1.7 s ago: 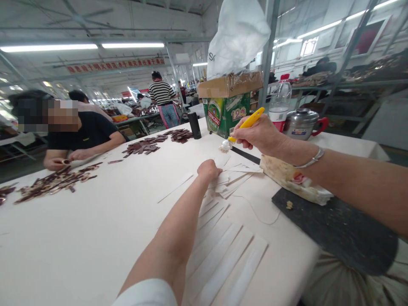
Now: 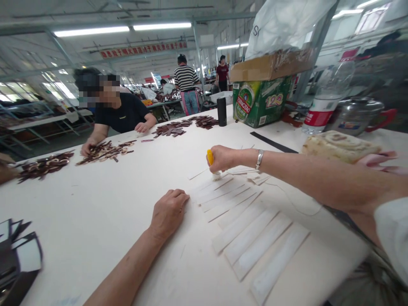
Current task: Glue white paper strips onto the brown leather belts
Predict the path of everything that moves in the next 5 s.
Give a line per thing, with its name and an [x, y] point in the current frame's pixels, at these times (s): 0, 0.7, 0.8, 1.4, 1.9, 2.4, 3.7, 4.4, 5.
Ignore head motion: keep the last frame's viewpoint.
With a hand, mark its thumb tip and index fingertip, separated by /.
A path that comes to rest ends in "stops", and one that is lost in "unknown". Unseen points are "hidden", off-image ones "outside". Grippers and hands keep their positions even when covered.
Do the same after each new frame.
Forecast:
yellow-handled glue brush: [212, 162] [281, 100] [284, 104] [294, 103] [287, 101] [216, 144] [271, 106] [238, 123] [215, 135]
white paper strip: hidden hidden hidden [246, 153] [216, 151] [205, 172] hidden [207, 175] [207, 175]
white paper strip: hidden hidden hidden hidden hidden hidden hidden [237, 140] [204, 168]
left hand: [183, 200]/[190, 200] [244, 152]/[233, 154] [246, 154]/[236, 153] [248, 156]/[242, 152] [204, 158]/[201, 157] [185, 182]/[190, 179] [231, 162]/[226, 159] [224, 148]/[220, 146] [185, 176]/[191, 175]
right hand: [214, 172]/[213, 170] [267, 108]/[272, 108] [270, 111]/[275, 111] [279, 108]/[284, 108] [269, 109]/[275, 109] [210, 151]/[212, 150] [259, 113]/[263, 113] unknown

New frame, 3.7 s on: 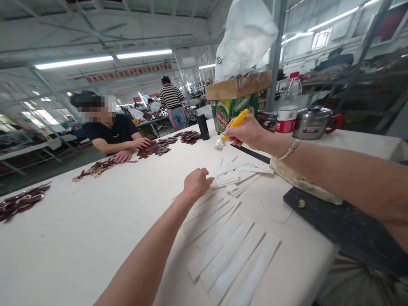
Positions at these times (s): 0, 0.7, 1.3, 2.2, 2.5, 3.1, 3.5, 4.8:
yellow-handled glue brush: [233, 128] [208, 143] [190, 155] [209, 135] [216, 128] [235, 124] [230, 120] [171, 173]
white paper strip: hidden [216, 155] [186, 187] stops
white paper strip: hidden hidden hidden hidden hidden [225, 168] [229, 165] [182, 184]
left hand: [211, 178]/[207, 175] [204, 165]/[201, 163] [168, 198]/[175, 196] [163, 201]/[172, 199] [186, 180]/[188, 178] [224, 173]/[219, 169] [226, 170]/[222, 165] [165, 195]/[171, 193]

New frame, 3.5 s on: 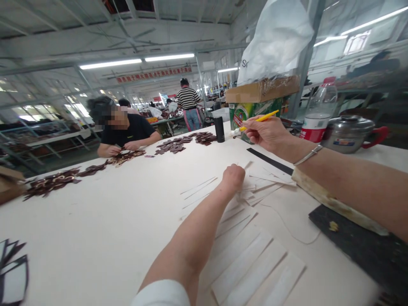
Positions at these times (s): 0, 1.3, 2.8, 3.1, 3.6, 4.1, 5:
yellow-handled glue brush: [255, 122] [187, 171] [249, 130] [237, 135] [196, 158] [196, 163] [239, 140]
white paper strip: [245, 169] [195, 184] hidden [197, 181] stops
white paper strip: hidden hidden [233, 160] [201, 166] [193, 176] [197, 176] [197, 176]
left hand: [242, 175]/[238, 169] [178, 192]/[184, 190] [220, 171]/[215, 167] [193, 169]/[190, 167] [182, 179]/[182, 176] [180, 186]/[185, 186] [229, 187]/[222, 184]
right hand: [240, 121]/[248, 123] [184, 178]/[184, 175] [238, 136]/[243, 134] [227, 140]/[232, 138] [192, 163]/[193, 160] [191, 165]/[194, 165] [233, 147]/[236, 144]

